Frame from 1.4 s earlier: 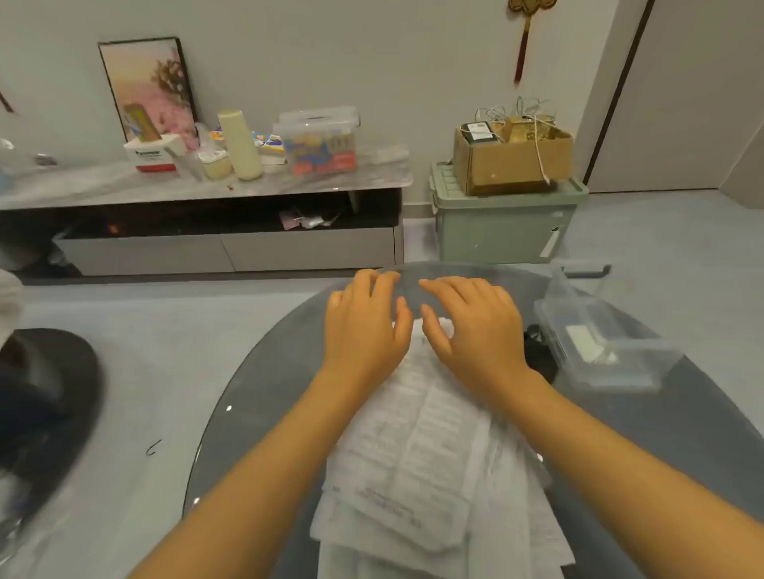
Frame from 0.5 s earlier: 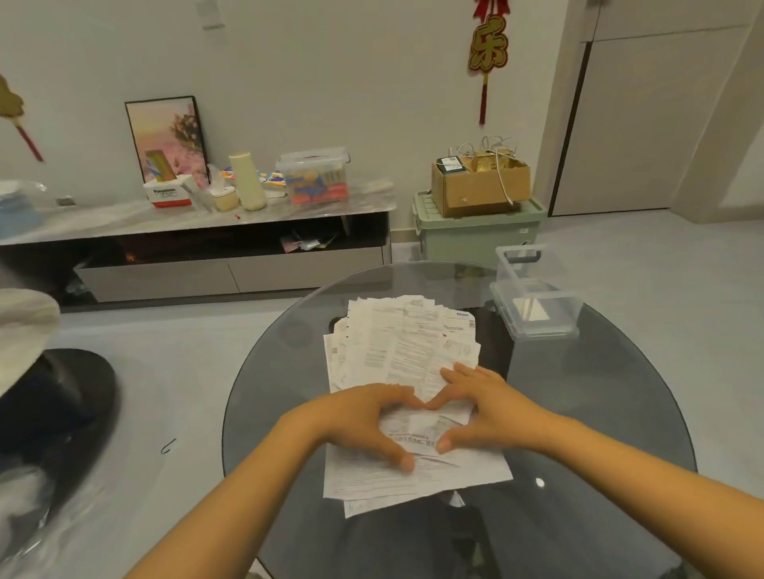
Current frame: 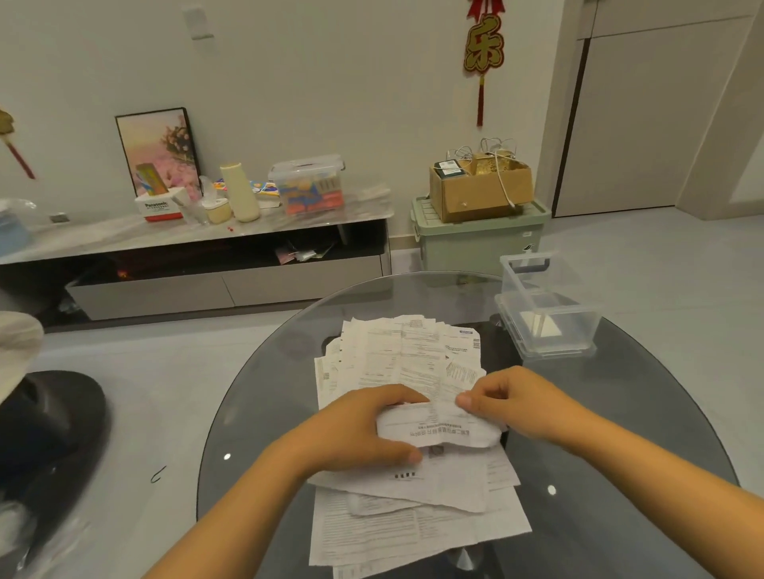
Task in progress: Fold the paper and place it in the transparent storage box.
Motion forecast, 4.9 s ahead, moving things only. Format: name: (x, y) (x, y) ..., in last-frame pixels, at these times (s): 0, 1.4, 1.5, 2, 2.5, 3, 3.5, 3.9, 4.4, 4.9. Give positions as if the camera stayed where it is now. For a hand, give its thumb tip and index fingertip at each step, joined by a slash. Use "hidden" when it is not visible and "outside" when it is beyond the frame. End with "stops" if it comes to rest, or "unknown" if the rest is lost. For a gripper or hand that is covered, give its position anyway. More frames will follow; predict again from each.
white printed paper leaflet: (436, 406) (439, 413) (434, 406) (431, 392) (432, 400) (445, 431) (441, 425) (433, 403) (432, 402) (495, 387)
left hand: (422, 448)/(433, 397) (444, 457)/(447, 410) (441, 442)/(440, 422) (423, 384)/(415, 390) (420, 395)/(417, 365) (454, 449)/(447, 404) (444, 424)/(439, 426) (432, 416)/(436, 384) (431, 419)/(417, 398) (474, 372)/(473, 381)
right hand: (452, 399)/(488, 423) (483, 436)/(454, 423) (479, 439)/(452, 423) (443, 387)/(452, 397) (444, 392)/(446, 373) (451, 445)/(437, 417) (444, 423)/(438, 423) (429, 415)/(426, 381) (442, 406)/(444, 387) (508, 391)/(510, 377)

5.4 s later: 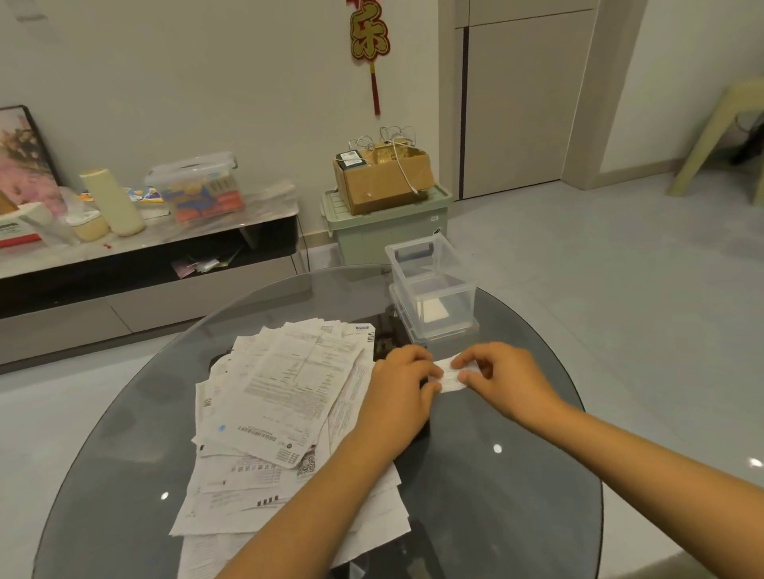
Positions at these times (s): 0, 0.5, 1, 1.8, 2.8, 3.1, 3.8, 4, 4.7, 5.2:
white printed leaflet with blue dot: (284, 394) (284, 394) (284, 394) (275, 407) (290, 409) (291, 415) (304, 435) (308, 441) (311, 432) (301, 428)
left hand: (438, 378)/(442, 371) (437, 370)/(444, 367) (387, 376)/(392, 361) (316, 457)/(320, 409) (291, 429)/(270, 385) (299, 446)/(270, 355) (347, 484)/(344, 410) (351, 480)/(348, 406) (312, 436)/(323, 426) (316, 454)/(312, 384)
right hand: (458, 373)/(450, 363) (471, 366)/(457, 341) (415, 383)/(405, 361) (320, 461)/(316, 439) (324, 415)/(324, 340) (326, 427)/(310, 359) (356, 453)/(339, 416) (361, 447)/(335, 417) (328, 424)/(326, 421) (311, 443)/(309, 372)

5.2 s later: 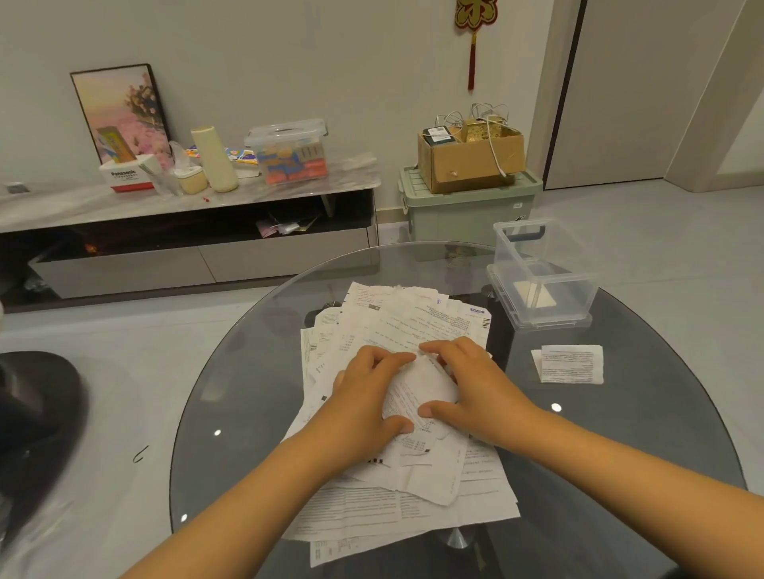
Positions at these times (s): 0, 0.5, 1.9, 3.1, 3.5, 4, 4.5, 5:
white printed leaflet with blue dot: (418, 388) (411, 399) (435, 389) (594, 350) (576, 364) (580, 367) (589, 377) (589, 377)
white leaflet with dense text: (400, 334) (400, 334) (400, 334) (400, 334) (400, 334) (400, 334) (400, 334) (423, 369)
left hand: (418, 417)/(418, 348) (384, 416)/(410, 393) (429, 396)/(427, 364) (563, 352)/(566, 338) (551, 364)/(547, 348) (544, 366)/(546, 345) (510, 365)/(514, 345) (420, 422)/(440, 373)
right hand: (413, 405)/(414, 337) (440, 391)/(427, 362) (437, 396)/(440, 373) (590, 350)/(579, 327) (570, 365)/(560, 337) (583, 361)/(561, 328) (520, 375)/(505, 343) (439, 411)/(425, 370)

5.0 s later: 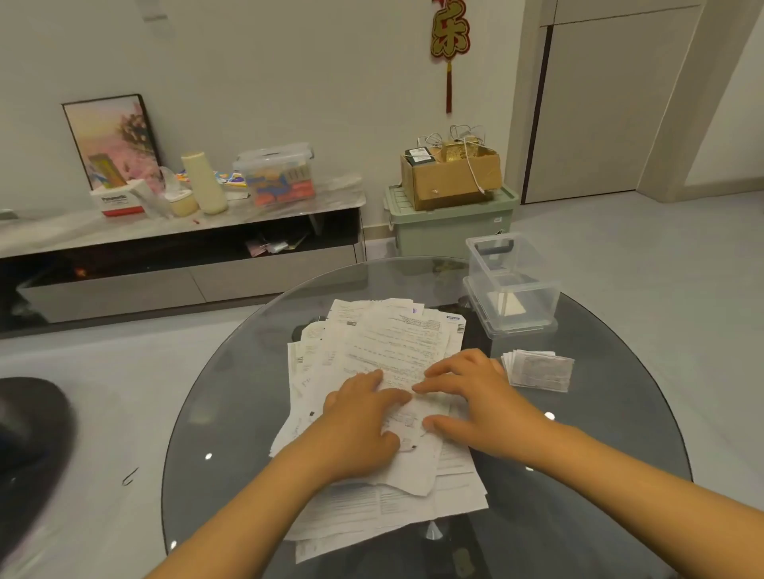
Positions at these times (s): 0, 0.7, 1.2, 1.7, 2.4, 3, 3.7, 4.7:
white leaflet with dense text: (388, 370) (386, 374) (399, 395) (401, 363) (402, 378) (416, 396) (422, 396) (400, 398)
left hand: (398, 425)/(416, 379) (409, 438)/(409, 391) (392, 417)/(381, 397) (397, 387)/(367, 322) (382, 394)/(368, 323) (437, 442)/(438, 382) (398, 398)/(394, 426) (387, 417)/(397, 390)
right hand: (414, 414)/(401, 376) (414, 427)/(411, 409) (435, 364)/(440, 377) (416, 386)/(433, 316) (434, 401)/(424, 356) (452, 428)/(425, 389) (435, 399)/(438, 394) (427, 385)/(414, 373)

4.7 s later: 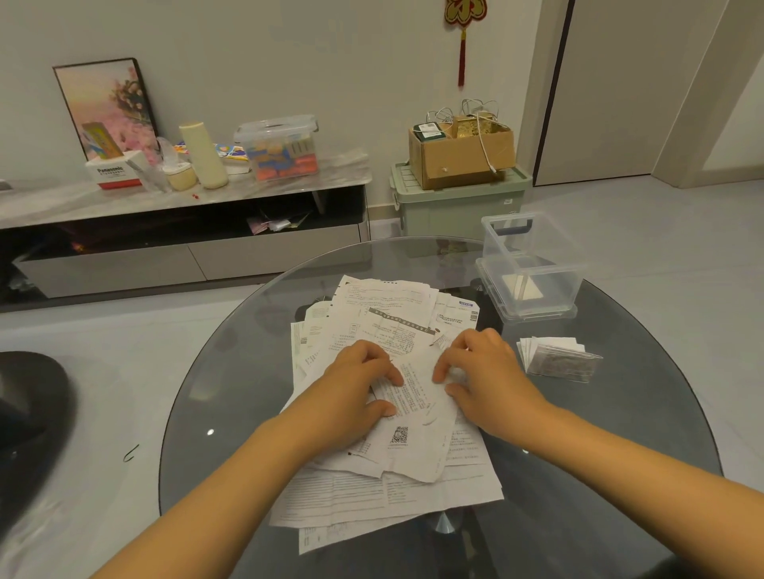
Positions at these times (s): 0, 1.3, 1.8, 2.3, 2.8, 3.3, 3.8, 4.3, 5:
white leaflet with dense text: (413, 384) (426, 402) (426, 408) (446, 404) (528, 386) (559, 351) (549, 365) (568, 348) (560, 251)
left hand: (397, 403)/(408, 375) (431, 410)/(424, 383) (413, 419)/(416, 367) (429, 405)/(430, 383) (506, 381)/(511, 357) (545, 338)/(541, 314) (540, 369)/(536, 341) (560, 347)/(559, 347) (539, 253)/(545, 253)
right hand: (440, 371)/(426, 358) (433, 405)/(428, 388) (438, 407)/(416, 357) (450, 398)/(457, 388) (535, 376)/(536, 368) (567, 336)/(565, 329) (550, 359)/(548, 336) (552, 360)/(569, 352) (577, 252)/(575, 254)

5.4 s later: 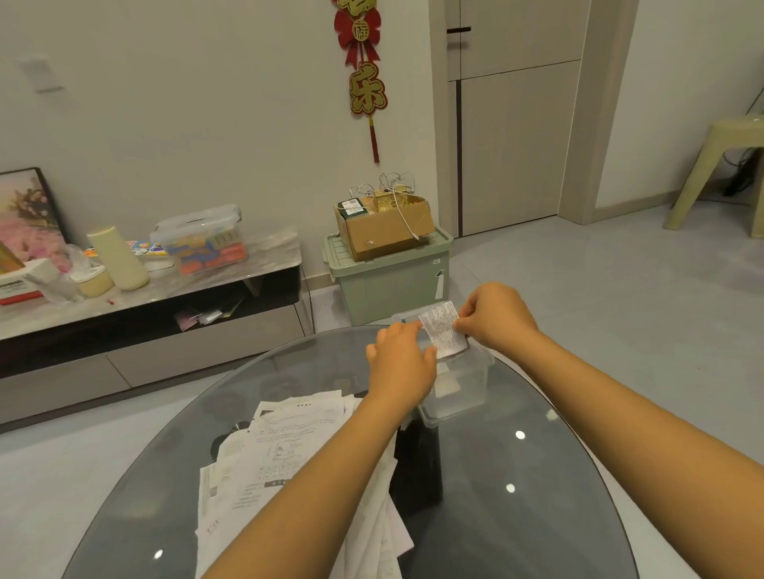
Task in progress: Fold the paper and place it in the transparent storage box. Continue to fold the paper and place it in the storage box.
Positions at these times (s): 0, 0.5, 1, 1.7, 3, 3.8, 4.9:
white leaflet with dense text: (443, 328) (452, 369) stops
long white leaflet with dark stripe: (275, 472) (275, 472) (275, 472) (275, 472) (283, 537) (308, 526) (317, 546)
left hand: (431, 339)/(421, 317) (421, 346)/(428, 332) (423, 341)/(428, 331) (354, 457)/(364, 432) outside/(334, 532) (323, 562)/(278, 456) (294, 539)/(304, 548)
right hand: (458, 322)/(461, 326) (464, 329)/(456, 326) (449, 347)/(449, 343) (368, 471)/(370, 461) outside (315, 568)/(331, 454) (328, 543)/(339, 543)

